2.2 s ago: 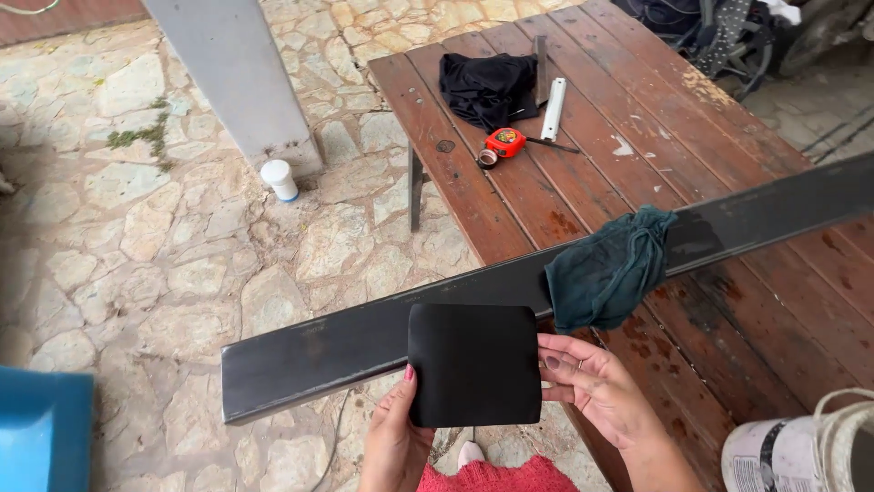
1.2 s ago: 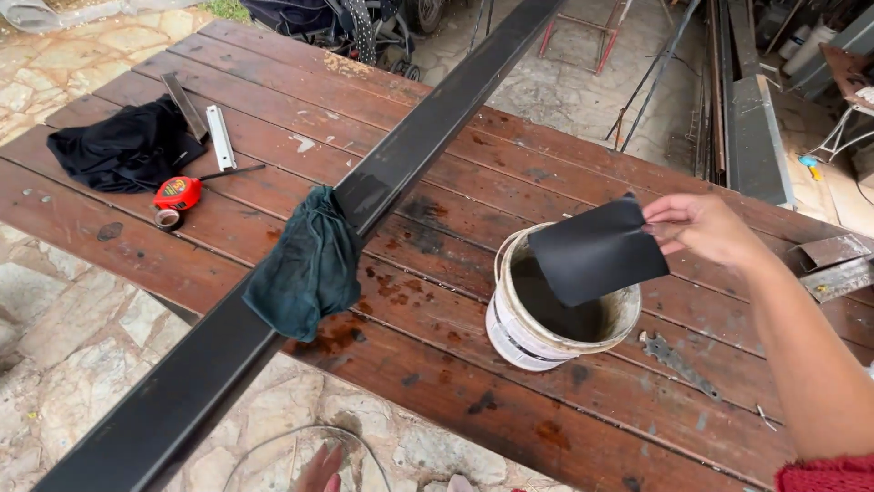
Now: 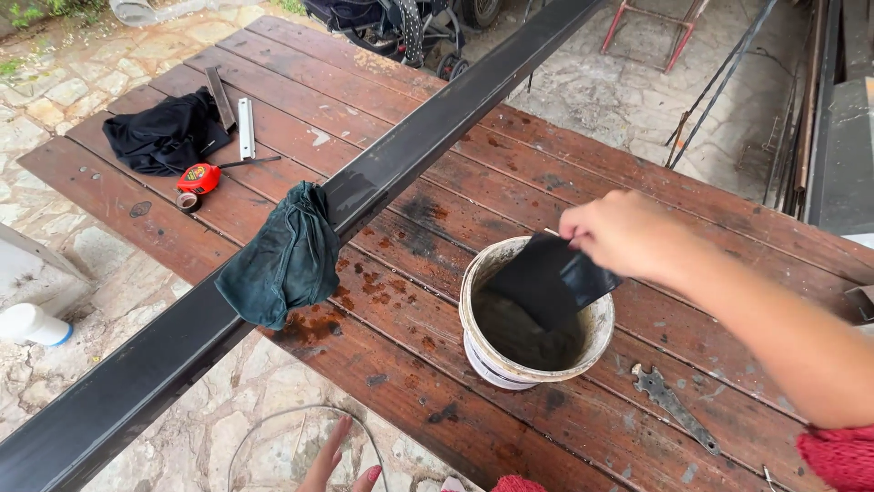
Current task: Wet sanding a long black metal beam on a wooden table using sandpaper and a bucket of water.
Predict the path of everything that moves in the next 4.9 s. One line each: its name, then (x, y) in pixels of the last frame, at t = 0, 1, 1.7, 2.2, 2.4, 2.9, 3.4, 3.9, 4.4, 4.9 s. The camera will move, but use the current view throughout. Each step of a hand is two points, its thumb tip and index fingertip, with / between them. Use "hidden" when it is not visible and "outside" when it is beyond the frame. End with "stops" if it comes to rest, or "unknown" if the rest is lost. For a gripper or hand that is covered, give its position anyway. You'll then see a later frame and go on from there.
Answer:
black sandpaper sheet: (549, 279) (526, 312) (573, 249) (327, 219) (109, 349) (61, 441) outside (43, 465) outside outside
left hand: (378, 463)/(346, 413) outside/(332, 455) outside/(349, 459) outside outside outside outside outside outside outside
right hand: (579, 239)/(571, 252) (540, 273)/(526, 284) (609, 207)/(597, 217) (324, 186)/(324, 162) (133, 295)/(128, 281) (125, 458)/(96, 454) outside outside/(7, 454) outside outside

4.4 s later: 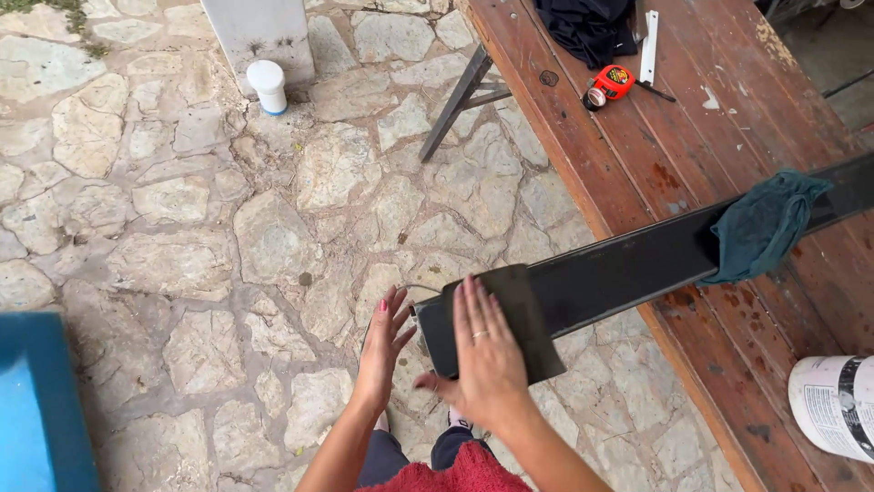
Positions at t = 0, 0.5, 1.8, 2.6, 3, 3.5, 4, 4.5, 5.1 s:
black sandpaper sheet: (503, 327) (529, 328) (573, 335) (574, 331) (551, 330) (579, 332) (540, 335) (530, 335) (553, 339)
left hand: (385, 308)/(393, 285) (453, 402)/(414, 290) (449, 398)/(419, 294) (451, 401)/(419, 295) (463, 412)/(420, 291) (468, 404)/(429, 288) (467, 399)/(423, 285) stops
right hand: (429, 377)/(471, 289) (441, 370)/(483, 285) (485, 371)/(535, 299) (492, 369)/(538, 298) (465, 385)/(506, 304) (505, 360)/(552, 297) (471, 370)/(508, 298) (457, 365)/(495, 287) (476, 386)/(522, 307)

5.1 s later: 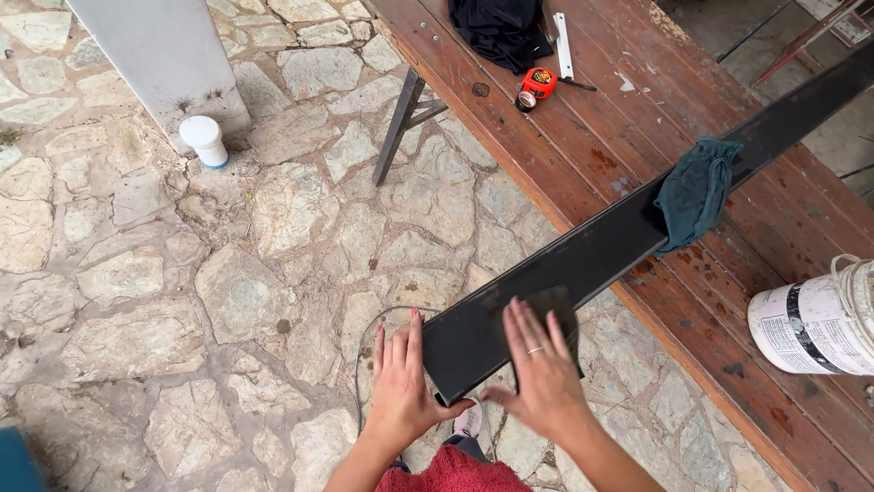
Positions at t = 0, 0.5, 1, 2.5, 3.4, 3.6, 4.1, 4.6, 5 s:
black sandpaper sheet: (541, 336) (536, 336) (525, 343) (497, 352) (561, 330) (506, 362) (558, 320) (508, 360) (538, 345)
right hand: (480, 397)/(507, 312) (480, 389)/(508, 308) (475, 392)/(498, 313) (425, 415)/(462, 321) (493, 379)/(528, 301) (446, 428)/(469, 330) (473, 364)/(515, 291) (458, 433)/(478, 336) (482, 401)/(503, 319)

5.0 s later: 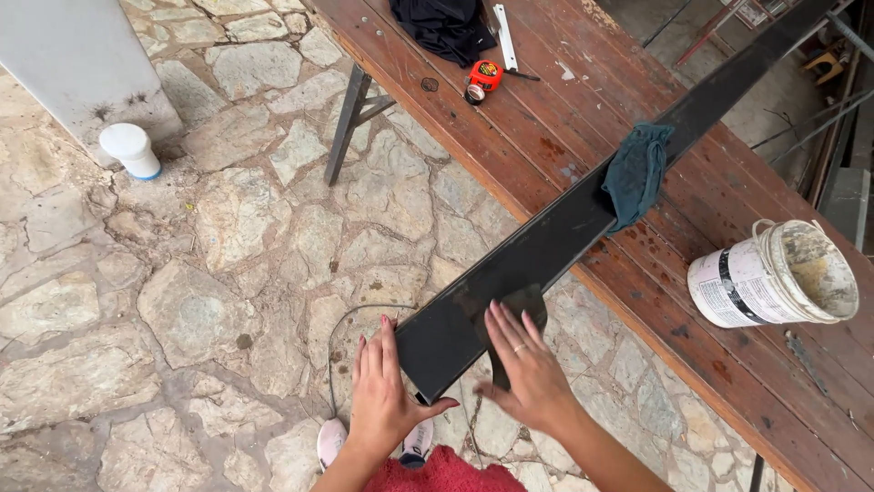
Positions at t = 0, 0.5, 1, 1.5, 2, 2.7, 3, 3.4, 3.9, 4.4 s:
black sandpaper sheet: (513, 332) (506, 347) (487, 332) (501, 338) (504, 306) (507, 325) (512, 331) (532, 319) (517, 330) (510, 323)
right hand: (467, 393)/(478, 310) (466, 411)/(471, 329) (431, 410)/(429, 329) (455, 399)/(456, 322) (445, 362)/(456, 291) (454, 384)/(454, 310) (460, 386)/(459, 315) (493, 357)/(490, 305) (474, 369)/(468, 314) (463, 372)/(455, 315)

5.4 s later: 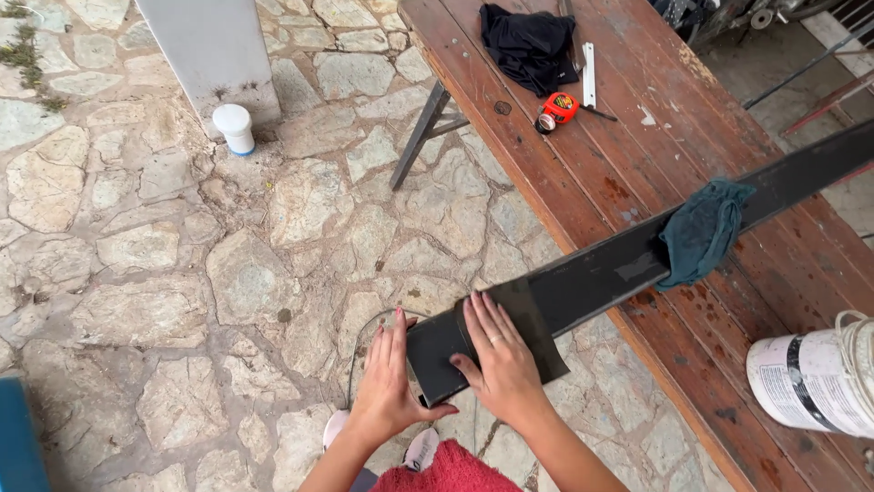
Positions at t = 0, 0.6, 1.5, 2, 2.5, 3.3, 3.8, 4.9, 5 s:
black sandpaper sheet: (512, 333) (552, 345) (531, 347) (503, 334) (550, 334) (542, 336) (616, 311) (608, 309) (626, 320)
left hand: (452, 407)/(395, 309) (457, 407)/(397, 308) (455, 407)/(398, 310) (451, 401)/(395, 306) (454, 405)/(396, 307) (451, 407)/(396, 307) (449, 407)/(395, 307) (434, 342)/(406, 306) (434, 342)/(408, 307)
right hand: (442, 363)/(455, 306) (489, 362)/(501, 312) (477, 379)/(492, 323) (445, 361)/(460, 308) (484, 342)/(502, 296) (482, 360)/(499, 311) (568, 314)/(584, 281) (563, 318)/(576, 274) (583, 321)/(595, 281)

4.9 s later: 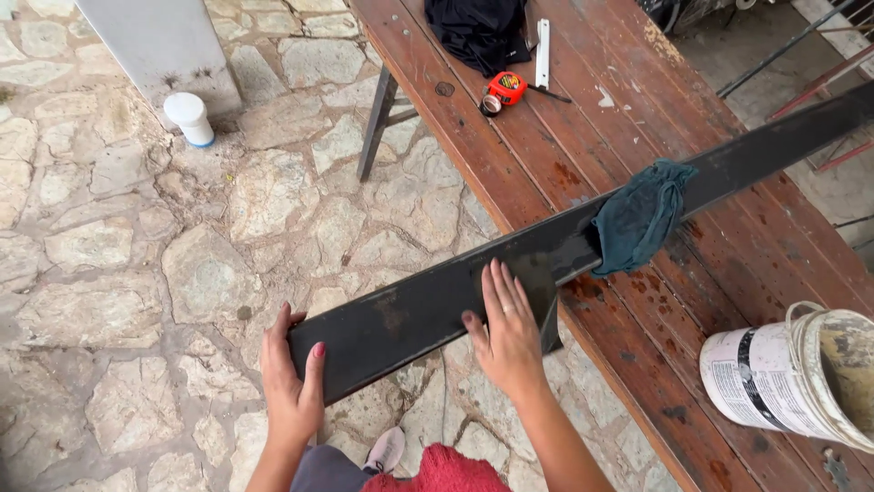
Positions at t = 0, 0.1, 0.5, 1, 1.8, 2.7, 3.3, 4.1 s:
black sandpaper sheet: (520, 307) (540, 320) (564, 282) (528, 285) (531, 266) (547, 271) (519, 299) (469, 284)
right hand: (469, 318)/(491, 270) (491, 321)/(511, 277) (505, 293)/(532, 254) (473, 281)/(504, 243) (477, 255)/(506, 225) (485, 282)/(507, 238) (449, 333)/(477, 262) (397, 342)/(420, 265)

